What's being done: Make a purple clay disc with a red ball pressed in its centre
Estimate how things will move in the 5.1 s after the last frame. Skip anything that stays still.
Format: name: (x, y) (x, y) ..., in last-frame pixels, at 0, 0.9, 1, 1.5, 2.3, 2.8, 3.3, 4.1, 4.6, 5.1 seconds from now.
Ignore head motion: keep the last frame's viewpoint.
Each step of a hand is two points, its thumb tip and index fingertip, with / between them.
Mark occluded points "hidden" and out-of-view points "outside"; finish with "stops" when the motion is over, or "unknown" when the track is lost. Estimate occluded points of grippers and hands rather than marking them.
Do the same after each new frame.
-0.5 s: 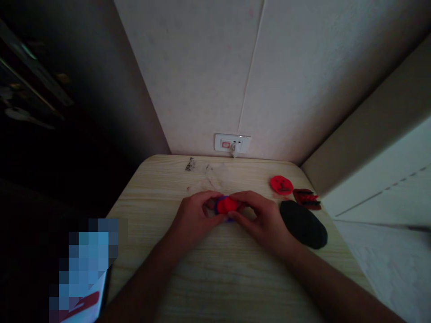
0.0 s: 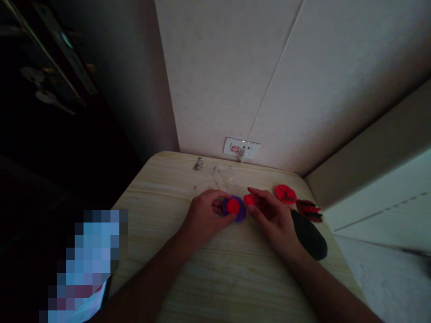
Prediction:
small red clay piece: (233, 206) (236, 207) (235, 206) (235, 206) (232, 201) (234, 201) (244, 208) (253, 203) (246, 208) (241, 206)
small red clay piece: (250, 200) (247, 203) (249, 199) (246, 200) (248, 199) (263, 196) (266, 203) (272, 216) (267, 219) (270, 212)
left hand: (236, 215)/(233, 199) (240, 218)/(238, 198) (237, 217)/(235, 197) (239, 213)/(234, 195) (239, 205)/(231, 188) (240, 206)/(233, 187) (247, 220)/(246, 197) (237, 195)/(240, 192) (242, 200)/(245, 196) (246, 204)/(244, 198)
right hand: (246, 206)/(246, 191) (242, 210)/(240, 197) (245, 206)/(242, 193) (246, 204)/(243, 197) (251, 200)/(247, 194) (267, 194)/(263, 190) (239, 215)/(245, 208) (247, 211)/(252, 196) (243, 214)/(243, 201) (247, 205)/(247, 192)

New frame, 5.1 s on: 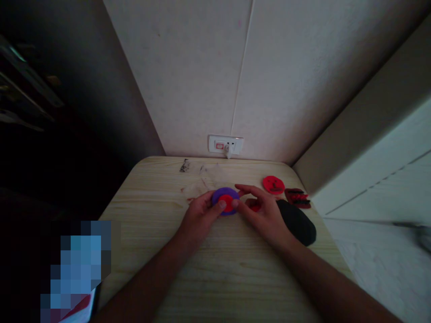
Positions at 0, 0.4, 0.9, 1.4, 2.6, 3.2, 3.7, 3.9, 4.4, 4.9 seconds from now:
purple clay disc: (226, 199) (227, 204) (230, 206) (230, 206) (233, 208) (230, 206) stops
small red clay piece: (226, 203) (228, 206) (231, 212) (230, 211) (234, 212) (230, 208) (231, 207) (231, 207) (230, 203) (229, 204)
left hand: (229, 201)/(230, 195) (234, 205)/(234, 198) (235, 205)/(237, 200) (234, 205)/(236, 201) (239, 210)/(238, 202) (233, 203)/(234, 198) (238, 211)/(236, 197) (239, 211)/(234, 196) (236, 210)/(228, 186) (235, 211)/(227, 185)
right hand: (231, 202)/(233, 188) (228, 205)/(232, 201) (228, 205)/(235, 205) (229, 208)/(233, 204) (229, 208)/(236, 205) (229, 209)/(234, 204) (232, 199)/(234, 205) (232, 204)/(232, 205) (230, 204)/(227, 200) (230, 211)/(225, 196)

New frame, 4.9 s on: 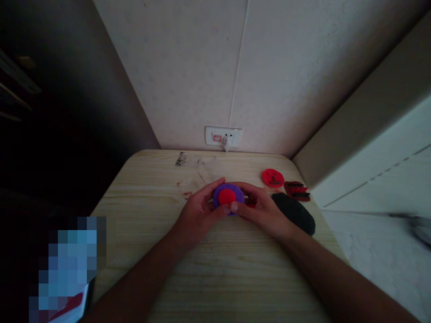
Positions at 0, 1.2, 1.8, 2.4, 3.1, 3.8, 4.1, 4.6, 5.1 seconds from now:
purple clay disc: (228, 198) (229, 199) (226, 198) (223, 195) (223, 196) (220, 193) stops
small red clay piece: hidden hidden hidden (244, 205) (250, 179) (238, 187) (232, 193) (228, 195) (227, 197)
left hand: (233, 205)/(225, 179) (232, 201)/(232, 185) (227, 194)/(228, 186) (222, 188)/(220, 188) (230, 198)/(223, 186) (228, 196)/(221, 184) (231, 201)/(223, 183) (229, 207)/(225, 184) (232, 198)/(226, 184)
right hand: (227, 205)/(222, 190) (229, 199)/(226, 188) (229, 201)/(228, 195) (236, 193)/(233, 178) (246, 179)/(243, 174) (236, 196)/(240, 177) (233, 202)/(234, 184) (232, 203)/(227, 190) (229, 206)/(225, 194)

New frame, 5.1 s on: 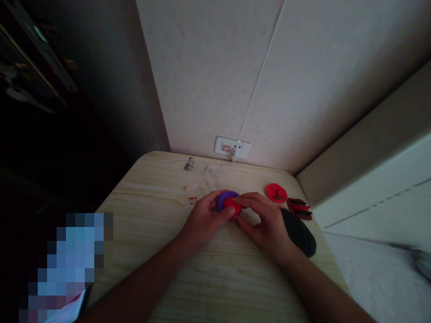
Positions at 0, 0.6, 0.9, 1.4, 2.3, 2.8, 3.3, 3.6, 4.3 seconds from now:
purple clay disc: (228, 201) (232, 203) (234, 203) (235, 205) (236, 207) (235, 207) (235, 206) (236, 211) (235, 212)
small red clay piece: (233, 206) (234, 208) (234, 209) (237, 208) (238, 213) stops
left hand: (239, 208)/(232, 194) (240, 213)/(235, 195) (242, 214)/(237, 195) (242, 215)/(236, 194) (244, 218)/(240, 199) (242, 213)/(241, 198) (242, 215)/(240, 197) (243, 220)/(244, 198) (237, 207)/(241, 199)
right hand: (234, 215)/(232, 204) (236, 209)/(234, 194) (237, 208)/(233, 195) (237, 209)/(233, 200) (236, 209)/(234, 205) (239, 206)/(236, 204) (239, 204)/(236, 205) (235, 210)/(237, 208) (239, 206)/(236, 207)

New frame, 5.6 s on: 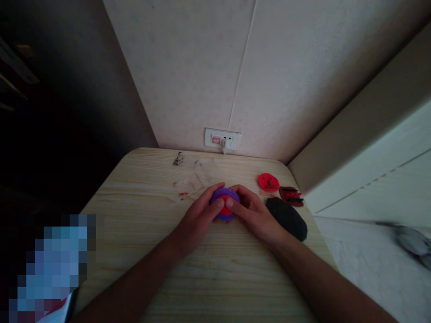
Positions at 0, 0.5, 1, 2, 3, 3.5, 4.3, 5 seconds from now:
right hand: (226, 199)/(225, 199) (225, 202)/(223, 197) (228, 199)/(221, 197) (225, 206)/(224, 183) (231, 202)/(223, 185) (225, 203)/(225, 196) stops

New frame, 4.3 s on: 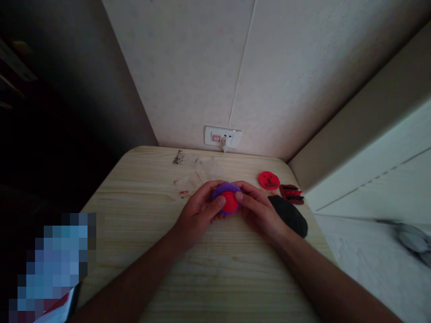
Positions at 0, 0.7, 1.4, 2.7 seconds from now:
left hand: (228, 195)/(228, 187) (231, 200)/(226, 183) (230, 198)/(223, 178) (227, 196)/(224, 182)
right hand: (234, 194)/(227, 192) (229, 198)/(226, 194) (227, 207)/(224, 181) (230, 195)/(226, 189)

